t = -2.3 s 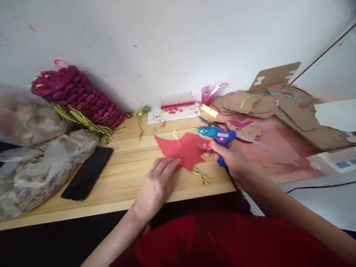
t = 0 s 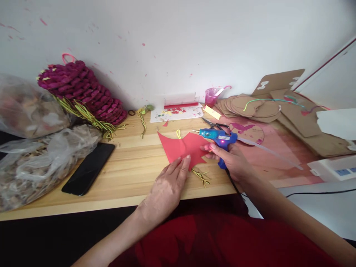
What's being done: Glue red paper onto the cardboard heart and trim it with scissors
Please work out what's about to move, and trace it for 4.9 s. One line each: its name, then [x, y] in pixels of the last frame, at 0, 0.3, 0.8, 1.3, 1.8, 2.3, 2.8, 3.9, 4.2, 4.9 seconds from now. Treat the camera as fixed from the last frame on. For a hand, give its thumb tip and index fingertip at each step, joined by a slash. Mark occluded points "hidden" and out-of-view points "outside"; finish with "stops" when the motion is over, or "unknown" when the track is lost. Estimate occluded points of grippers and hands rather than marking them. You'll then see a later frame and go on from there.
blue hot glue gun: [220, 138] [222, 137] [223, 127] [224, 130] [216, 135] [205, 137] [201, 135] [201, 135] [202, 136] [207, 147]
red paper piece: [184, 148] [185, 147] [189, 150] [186, 156] [178, 154] stops
left hand: [178, 177]/[191, 157] [182, 174]/[194, 155] [182, 156]/[190, 142] [183, 147]/[193, 145] [174, 146]/[177, 145] [173, 149]/[174, 147] stops
right hand: [208, 145]/[208, 145] [211, 143]/[210, 143] [215, 132]/[212, 132] [218, 137]/[213, 138] [205, 143]/[207, 146] [201, 141]/[207, 151] [196, 140]/[206, 148] [196, 140]/[204, 146] [197, 142]/[206, 147] [203, 153]/[215, 161]

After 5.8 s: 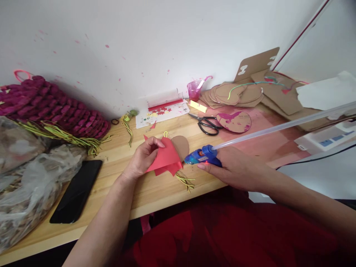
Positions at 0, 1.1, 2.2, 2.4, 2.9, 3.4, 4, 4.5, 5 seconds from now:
blue hot glue gun: [202, 156] [216, 131] [216, 131] [217, 130] [217, 129] [217, 130] stops
red paper piece: [166, 156] [175, 151] stops
left hand: [163, 151]/[162, 148] [167, 155]/[178, 146] [166, 156]/[179, 143] [166, 157]/[180, 142] [169, 158]/[182, 146] [172, 163]/[184, 152] [173, 167]/[183, 156] [172, 171]/[187, 160] [171, 169]/[186, 156]
right hand: [199, 163]/[216, 171] [210, 131]/[210, 145] [215, 130]/[209, 141] [216, 130]/[211, 142] [218, 128]/[211, 140] [215, 129]/[210, 141] [214, 131]/[209, 141] [213, 131]/[208, 142] [212, 132]/[208, 144]

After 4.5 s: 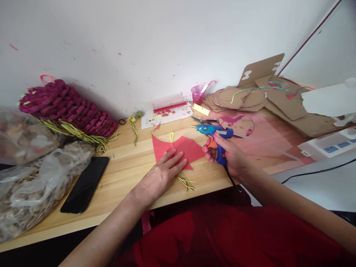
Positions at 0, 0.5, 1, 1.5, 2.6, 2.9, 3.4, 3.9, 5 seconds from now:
red paper piece: [179, 151] [178, 150] [177, 150] [177, 159] [177, 159] [177, 159] [177, 159] [177, 159] [179, 157]
left hand: [174, 171]/[188, 161] [173, 169]/[187, 156] [183, 170]/[189, 150] [173, 163]/[173, 153] [134, 154]/[132, 152] [135, 154]/[132, 156] [130, 154]/[134, 154] [106, 199]/[112, 196] [181, 170]/[185, 156]

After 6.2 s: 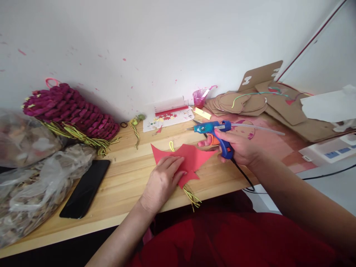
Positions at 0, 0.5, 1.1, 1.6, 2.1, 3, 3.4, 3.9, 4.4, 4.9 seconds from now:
blue hot glue gun: [215, 129] [209, 136] [204, 141] [202, 142] [201, 142] [206, 148] [211, 156] [216, 162] [217, 164] [229, 163]
left hand: [184, 171]/[185, 157] [182, 161]/[192, 152] [176, 165]/[185, 159] [175, 166]/[184, 159] [175, 166]/[184, 159] [175, 164]/[183, 158] [176, 164]/[183, 159] [176, 165]/[185, 156] [179, 164]/[186, 147] [178, 164]/[191, 153]
right hand: [212, 131]/[208, 136] [210, 136]/[206, 151] [200, 148]/[208, 155] [199, 148]/[208, 154] [199, 148]/[209, 154] [205, 155]/[217, 163] [210, 163]/[224, 172] [213, 169]/[228, 179] [215, 172]/[228, 181] [225, 171]/[237, 186]

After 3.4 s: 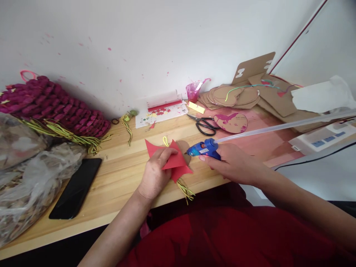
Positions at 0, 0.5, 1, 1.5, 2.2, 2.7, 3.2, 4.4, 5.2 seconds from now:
blue hot glue gun: [204, 149] [208, 155] [210, 157] [222, 155] [210, 134] [210, 134] [211, 135] stops
left hand: [169, 159]/[176, 153] [170, 160]/[178, 151] [173, 158]/[179, 141] [172, 159]/[185, 147] [174, 159]/[183, 146] [174, 158]/[181, 144] [173, 165]/[188, 158] [178, 163]/[186, 157] [177, 166]/[189, 159]
right hand: [203, 156]/[217, 164] [206, 162]/[221, 171] [207, 164]/[220, 173] [217, 163]/[230, 178] [204, 136]/[201, 144] [205, 138]/[200, 146] [205, 138]/[201, 145] stops

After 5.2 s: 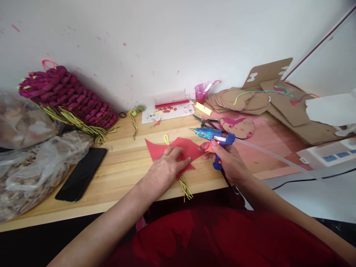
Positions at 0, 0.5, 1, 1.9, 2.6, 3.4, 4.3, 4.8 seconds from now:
left hand: [178, 165]/[191, 159] [178, 161]/[179, 151] [175, 159]/[173, 148] [171, 161]/[167, 149] [168, 159]/[163, 151] [159, 161]/[155, 151] [163, 166]/[158, 157] [145, 168]/[141, 159]

